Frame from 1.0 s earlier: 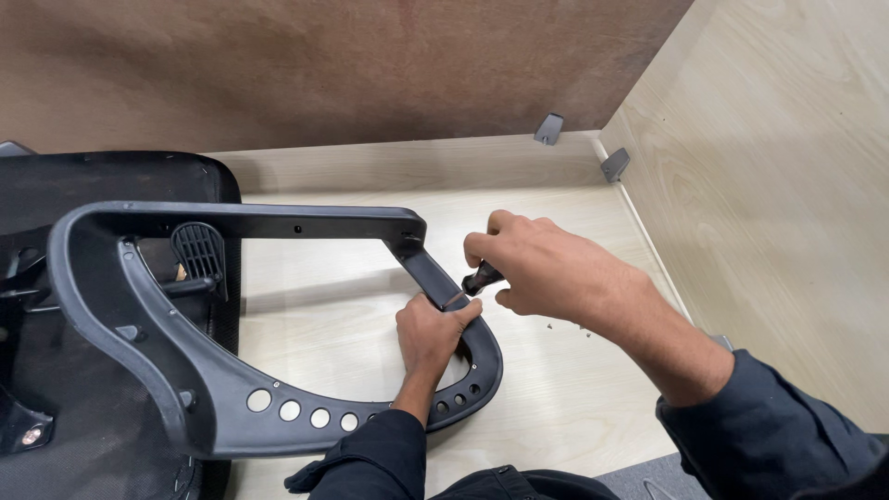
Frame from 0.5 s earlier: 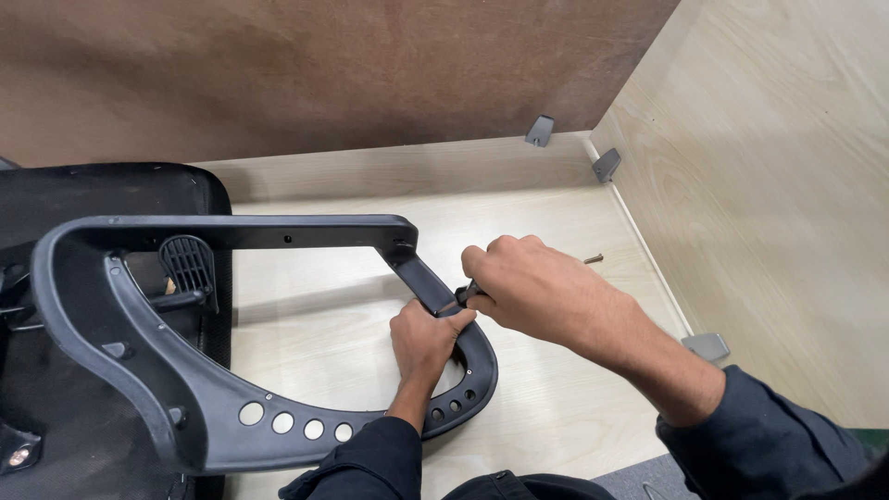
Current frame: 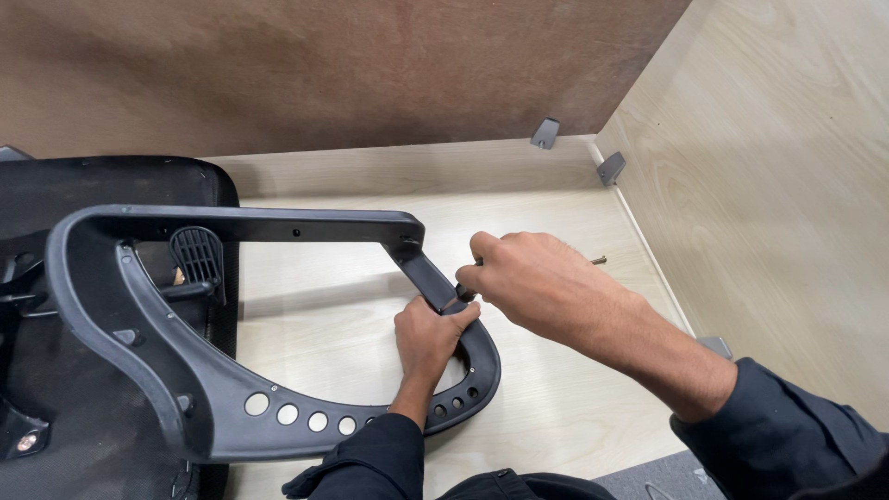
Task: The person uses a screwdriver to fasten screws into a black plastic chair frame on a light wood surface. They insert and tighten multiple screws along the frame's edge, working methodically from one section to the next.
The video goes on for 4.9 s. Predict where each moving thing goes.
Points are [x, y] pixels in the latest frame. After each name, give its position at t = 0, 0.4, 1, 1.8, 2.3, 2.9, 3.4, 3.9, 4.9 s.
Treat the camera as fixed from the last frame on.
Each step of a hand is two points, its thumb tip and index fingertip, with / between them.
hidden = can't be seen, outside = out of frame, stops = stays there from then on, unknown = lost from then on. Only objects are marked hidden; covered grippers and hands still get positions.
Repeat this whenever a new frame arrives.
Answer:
right hand: [484, 283]/[474, 274] [494, 290]/[496, 275] [489, 295]/[497, 278] [488, 295]/[488, 275] [488, 285]/[475, 283] [499, 298]/[473, 268] [491, 295]/[497, 276] [489, 297]/[478, 283] [494, 285]/[482, 284]

